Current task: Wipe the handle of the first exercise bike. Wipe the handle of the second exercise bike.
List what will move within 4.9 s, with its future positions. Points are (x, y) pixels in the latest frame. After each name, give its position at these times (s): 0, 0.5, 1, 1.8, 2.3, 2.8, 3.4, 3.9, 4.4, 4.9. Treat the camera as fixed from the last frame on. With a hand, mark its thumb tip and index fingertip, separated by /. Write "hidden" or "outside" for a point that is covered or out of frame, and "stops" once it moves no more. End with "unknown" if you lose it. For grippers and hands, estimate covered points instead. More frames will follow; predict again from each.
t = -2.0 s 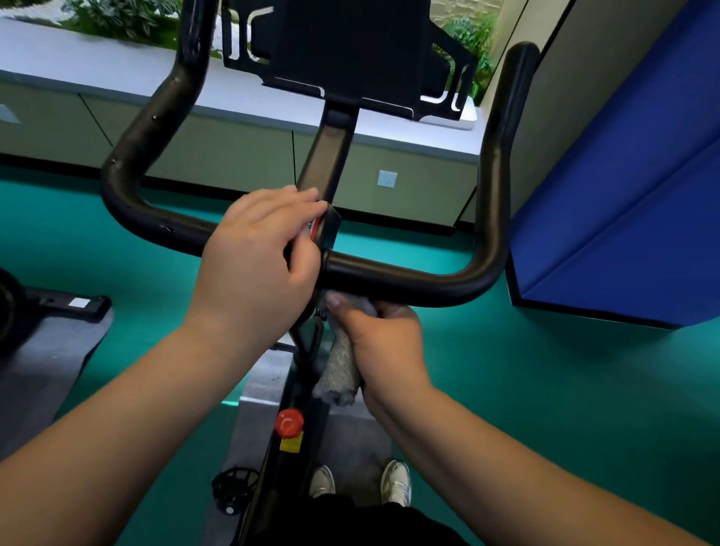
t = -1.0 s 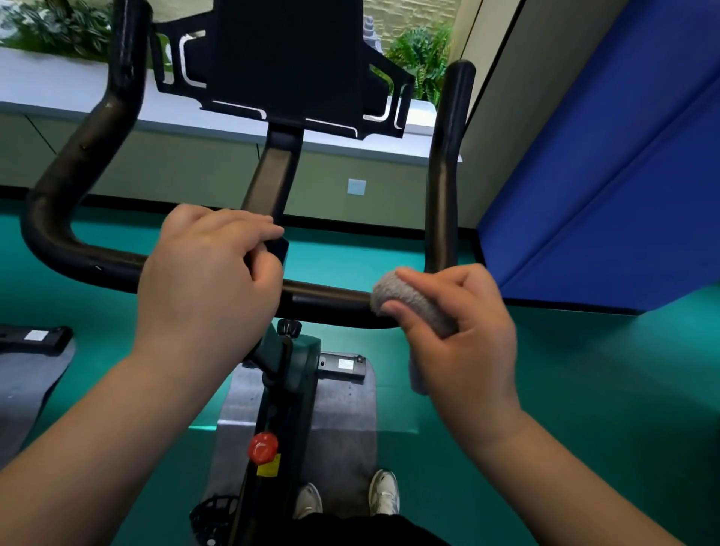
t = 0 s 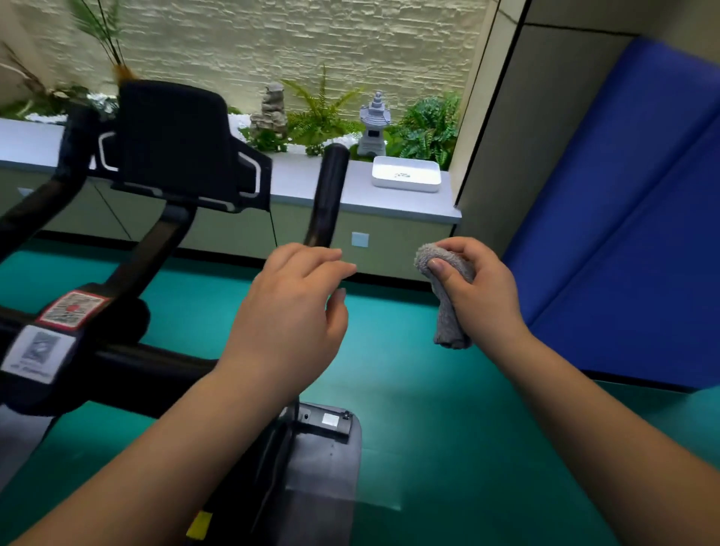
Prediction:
small gray cleaning cloth: (447, 287) (534, 286) (503, 228) (419, 158) (331, 151) (254, 144) (162, 154) (63, 187) outside outside
left hand: (333, 289)/(345, 267) (445, 293)/(443, 255) (435, 250)/(431, 226) (376, 203)/(362, 191) (310, 195)/(294, 186) (248, 190)/(231, 186) (182, 204)/(160, 208) (104, 243)/(75, 254) (24, 283)/outside outside
right hand: (431, 258)/(433, 248) (518, 259)/(514, 252) (489, 210)/(488, 207) (404, 151)/(402, 152) (315, 147)/(315, 151) (239, 140)/(237, 143) (146, 156)/(148, 156) (42, 195)/(40, 193) outside outside

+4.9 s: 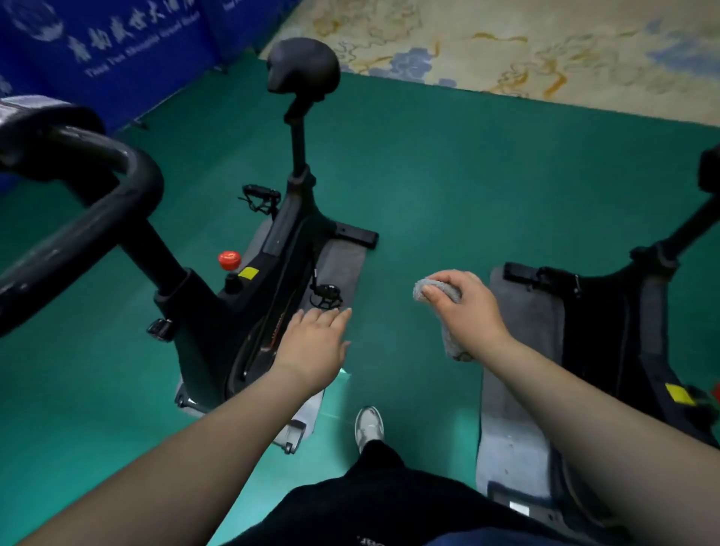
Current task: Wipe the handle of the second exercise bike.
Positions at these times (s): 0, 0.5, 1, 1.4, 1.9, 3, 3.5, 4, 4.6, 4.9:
small gray cleaning cloth: (443, 312) (380, 200) (292, 160) (187, 135) outside outside outside outside outside outside
left hand: (348, 336)/(348, 300) (321, 255)/(312, 229) (278, 246)/(245, 234) (225, 229)/(169, 232) outside outside outside outside outside outside
right hand: (424, 287)/(423, 284) (357, 186)/(354, 181) (263, 159)/(257, 161) (136, 133)/(121, 130) outside outside outside outside outside outside

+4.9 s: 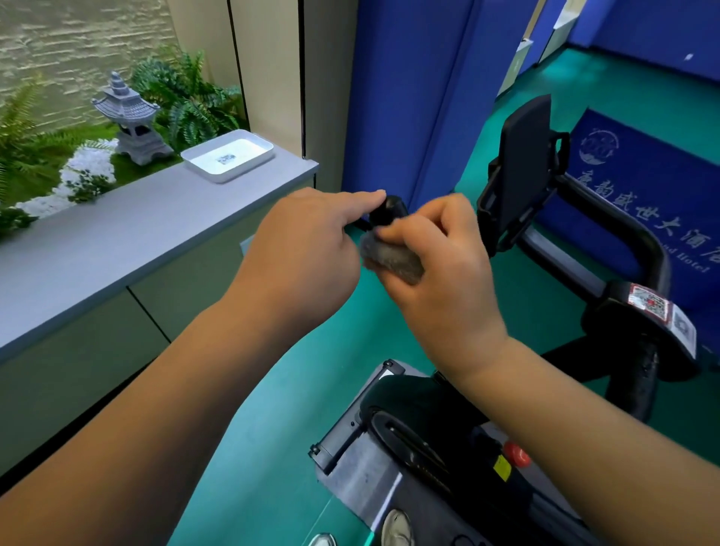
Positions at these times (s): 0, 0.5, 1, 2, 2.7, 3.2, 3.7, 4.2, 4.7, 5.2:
small gray cleaning cloth: (391, 256) (399, 267) (460, 312) (505, 340) (507, 345) (511, 378) (554, 395) (542, 358) (372, 331) (374, 282)
left hand: (331, 225)/(381, 178) (332, 224)/(380, 175) (389, 249)/(411, 226) (390, 258)/(416, 228) (397, 263)/(420, 236) (395, 262)/(416, 240) (456, 319)/(474, 303) (509, 365)/(522, 345) (405, 341)/(382, 303) (390, 257)/(372, 223)
right hand: (377, 257)/(390, 241) (388, 269)/(400, 250) (436, 320)/(443, 301) (467, 306)/(455, 319) (476, 334)/(467, 305) (484, 392)/(478, 350) (530, 397)/(531, 355) (501, 347)/(547, 320) (409, 360)/(386, 317) (413, 264)/(407, 215)

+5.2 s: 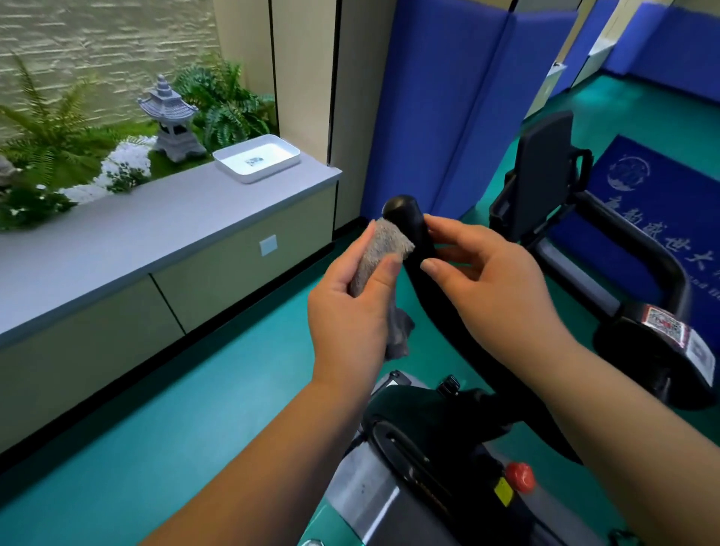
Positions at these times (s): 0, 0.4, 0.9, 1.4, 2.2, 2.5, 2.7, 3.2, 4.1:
small gray cleaning cloth: (382, 276) (382, 281) (377, 299) (373, 274) (390, 311) (412, 358) (405, 334) (444, 384) (489, 438)
left hand: (400, 253)/(385, 220) (399, 260)/(391, 230) (393, 274)/(399, 245) (387, 242)/(395, 220) (407, 284)/(408, 257) (424, 322)/(427, 296) (415, 302)/(417, 278) (444, 344)/(442, 324) (487, 392)/(480, 368)
right hand: (422, 263)/(419, 215) (424, 265)/(418, 219) (425, 265)/(418, 216) (425, 265)/(419, 215) (424, 267)/(415, 221) (435, 291)/(425, 228) (444, 306)/(430, 251) (479, 341)/(464, 311) (496, 350)/(475, 321)

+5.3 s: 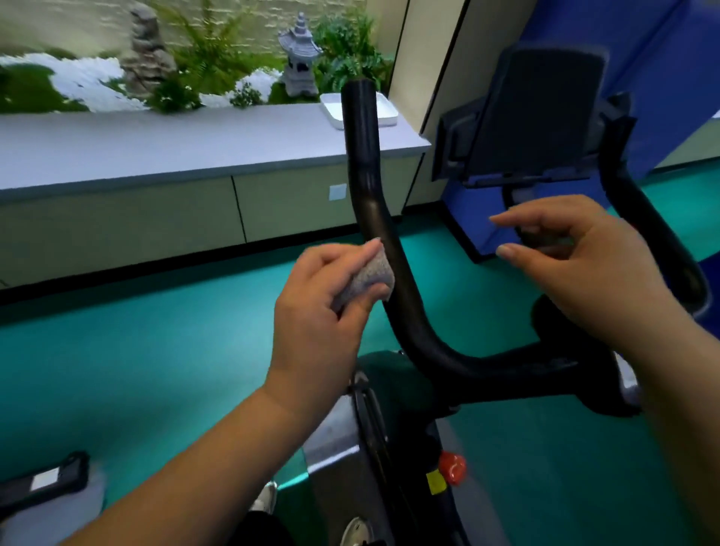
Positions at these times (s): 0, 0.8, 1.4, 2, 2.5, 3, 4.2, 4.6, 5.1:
small gray cleaning cloth: (367, 281) (396, 268) (420, 292) (418, 279) (462, 350) (508, 369) (561, 357) (494, 339) (482, 344)
left hand: (386, 281)/(380, 236) (401, 268)/(410, 246) (423, 292)/(429, 277) (424, 281)/(429, 267) (470, 356)/(468, 332) (521, 389)/(505, 346) (567, 368)/(564, 349) (537, 340)/(518, 326) (550, 331)/(523, 330)
right hand: (494, 246)/(492, 218) (520, 270)/(519, 233) (529, 267)/(520, 232) (541, 258)/(521, 231) (556, 261)/(529, 237) (558, 263)/(531, 242) (570, 271)/(553, 282) (567, 273)/(554, 283) (562, 273)/(555, 284)

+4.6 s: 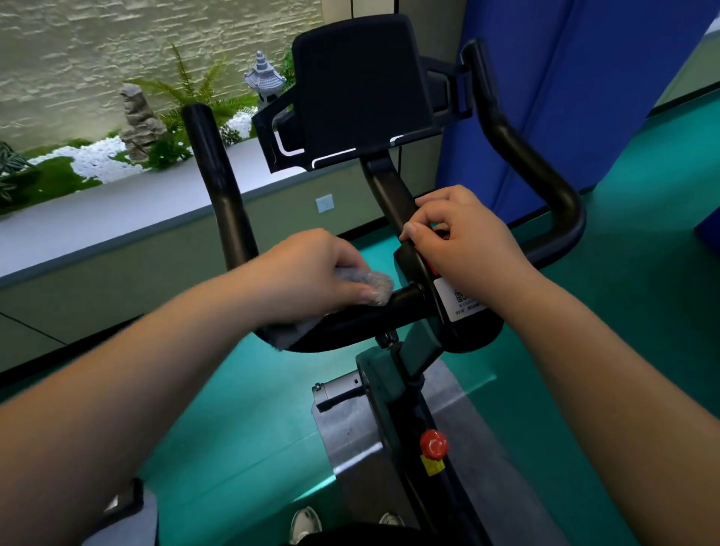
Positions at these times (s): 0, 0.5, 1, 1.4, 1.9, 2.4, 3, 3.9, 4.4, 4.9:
small gray cleaning cloth: (341, 298) (326, 304) (330, 299) (311, 288) (260, 278) (247, 242) (283, 293) (268, 348) (376, 385) (384, 358)
left hand: (376, 291)/(370, 283) (387, 281)/(371, 285) (383, 286)/(379, 279) (352, 299)/(361, 291) (284, 302)/(293, 298) (272, 278)/(280, 271) (312, 304)/(316, 297) (284, 347)/(297, 318) (293, 309)/(305, 311) (295, 307)/(303, 314)
right hand: (408, 224)/(403, 237) (404, 225)/(404, 237) (401, 224)/(405, 237) (396, 223)/(403, 239) (388, 217)/(403, 237) (391, 216)/(406, 238) (393, 215)/(406, 235) (285, 357)/(298, 322) (389, 361)/(389, 351) (407, 336)/(413, 336)

